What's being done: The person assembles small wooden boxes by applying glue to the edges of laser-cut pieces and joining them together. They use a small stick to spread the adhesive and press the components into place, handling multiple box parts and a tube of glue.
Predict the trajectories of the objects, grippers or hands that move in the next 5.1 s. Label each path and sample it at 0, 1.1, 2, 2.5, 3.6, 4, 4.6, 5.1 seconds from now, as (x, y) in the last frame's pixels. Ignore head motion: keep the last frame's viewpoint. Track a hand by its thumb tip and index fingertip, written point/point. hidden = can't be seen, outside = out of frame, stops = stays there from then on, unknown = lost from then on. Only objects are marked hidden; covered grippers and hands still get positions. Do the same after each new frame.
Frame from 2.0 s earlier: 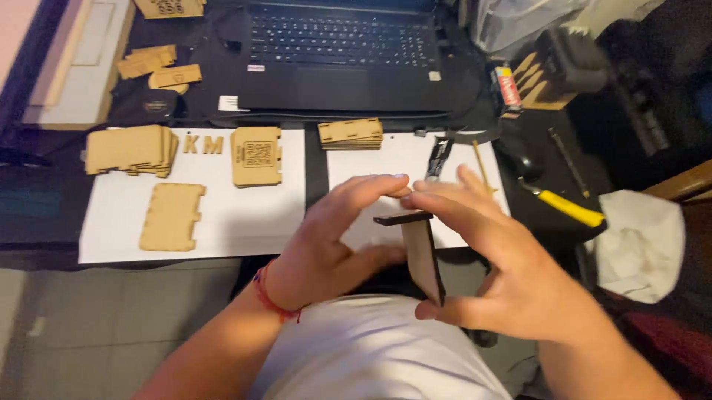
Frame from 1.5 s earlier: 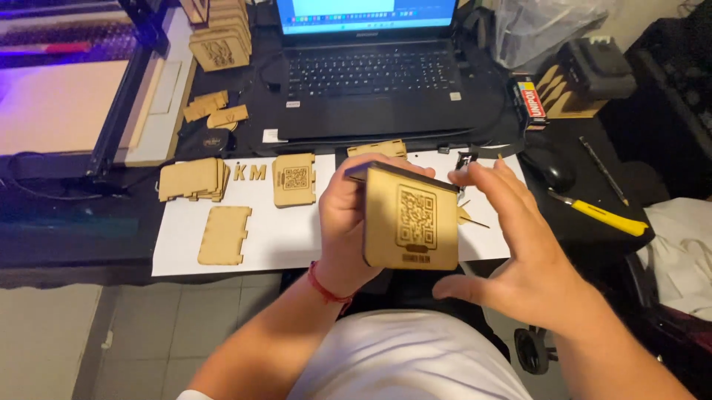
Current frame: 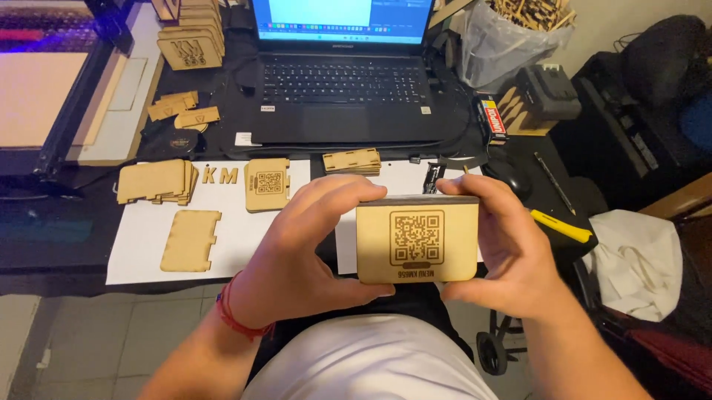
wooden QR-code panel with slotted base: (417, 237) (374, 185) (366, 199) (363, 204) stops
left hand: (395, 289)/(381, 195) (365, 199)/(374, 176) (345, 185)/(352, 179) (342, 196)/(357, 183) (243, 284)/(241, 280) (231, 296)/(222, 306) (289, 304)/(271, 306) (303, 294)/(285, 296)
right hand: (449, 295)/(468, 179) (401, 174)/(392, 169) (450, 209)/(445, 194) (389, 198)/(378, 194) (457, 319)/(447, 299) (433, 299)/(428, 283) (448, 192)/(432, 180) (449, 198)/(427, 192)

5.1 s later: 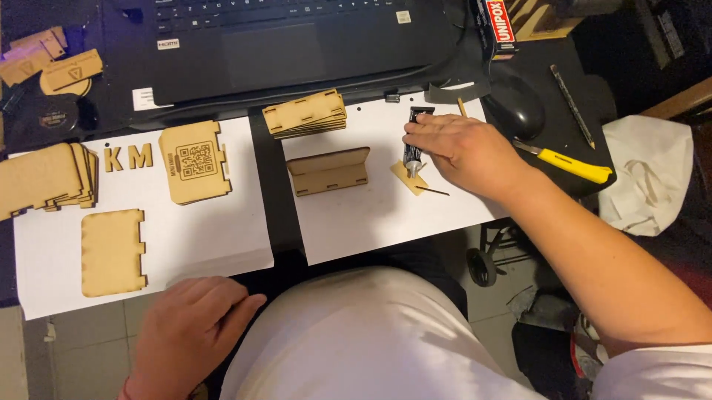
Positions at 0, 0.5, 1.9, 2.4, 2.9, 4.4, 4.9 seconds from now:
left hand: (261, 297)/(239, 303) (265, 300)/(245, 306) (384, 210)/(394, 153) (394, 201)/(402, 145) (393, 201)/(400, 146) (231, 277)/(230, 270) (93, 310)/(98, 283)
right hand: (435, 143)/(407, 140) (439, 146)/(408, 141) (430, 145)/(410, 135) (425, 142)/(409, 130) (422, 146)/(406, 134) (496, 114)/(475, 100) (469, 190)/(460, 175)

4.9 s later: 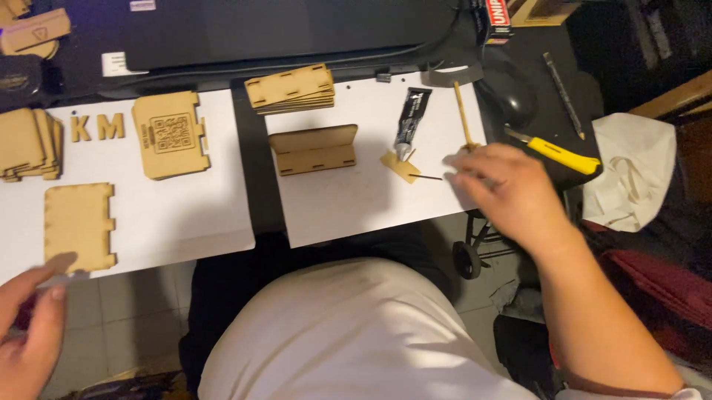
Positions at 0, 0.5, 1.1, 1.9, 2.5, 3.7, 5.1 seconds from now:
small wooden glue stick: (425, 177) (421, 175) (416, 173) (415, 171) (414, 170) (422, 171) (462, 158)
black glue tube: (412, 120) (412, 120) (412, 120) (413, 137) (417, 126) (417, 128) (405, 119)
left hand: (57, 291)/(63, 263) (54, 282)/(11, 243) (232, 199)/(232, 178) (399, 106)/(402, 127) (383, 127)/(384, 143) (379, 131)/(384, 146) (375, 131)/(373, 99)

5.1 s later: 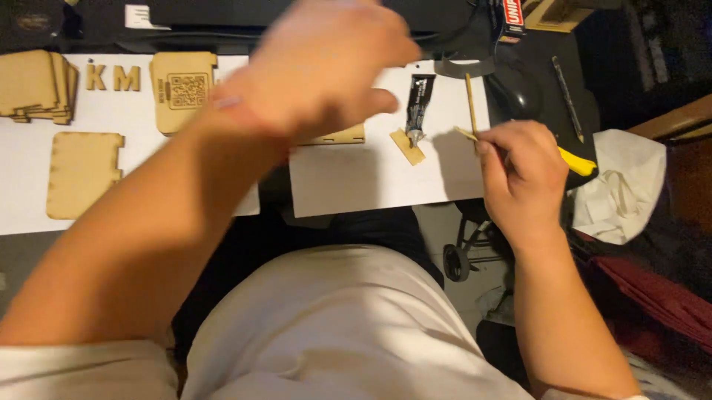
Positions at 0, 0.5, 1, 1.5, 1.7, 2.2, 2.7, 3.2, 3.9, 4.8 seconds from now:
plain wooden panel with three tabs: (83, 174) (83, 174) (67, 161) (96, 194) (181, 212) (306, 216) (331, 215) (338, 219) (343, 224) (345, 212)
small wooden glue stick: (467, 134) (444, 166) (414, 186) (376, 201) (349, 213) (385, 192) (406, 185) (412, 198) (413, 204) (396, 227)
left hand: (385, 108)/(386, 77) (45, 214)/(33, 136) (95, 190)/(25, 154) (62, 192)/(86, 169) (160, 209)/(180, 181) (292, 212)/(310, 215) (320, 210)/(325, 226) (328, 214)/(339, 224) (334, 218)/(347, 223) (332, 204)/(345, 207)
right hand: (486, 139)/(481, 141) (454, 172)/(445, 173) (419, 188)/(414, 191) unknown

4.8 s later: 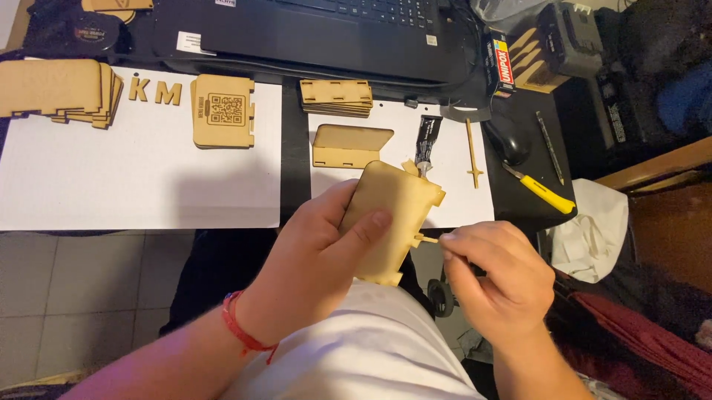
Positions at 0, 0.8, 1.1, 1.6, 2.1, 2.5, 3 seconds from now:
small wooden glue stick: (432, 240) (431, 247) (424, 253) (425, 235) (431, 233) (423, 245) (462, 212)
left hand: (387, 213)/(390, 219) (382, 211)/(396, 205) (381, 212)/(397, 203) (380, 214)/(385, 213) (381, 213)/(384, 213) (381, 213)/(387, 209) (379, 210)/(387, 203)
right hand: (451, 244)/(447, 242) (444, 253)/(441, 246) (432, 260)/(433, 252) (447, 242)/(445, 240) (451, 239)/(448, 239) (449, 247)/(446, 246) (484, 216)/(478, 217)

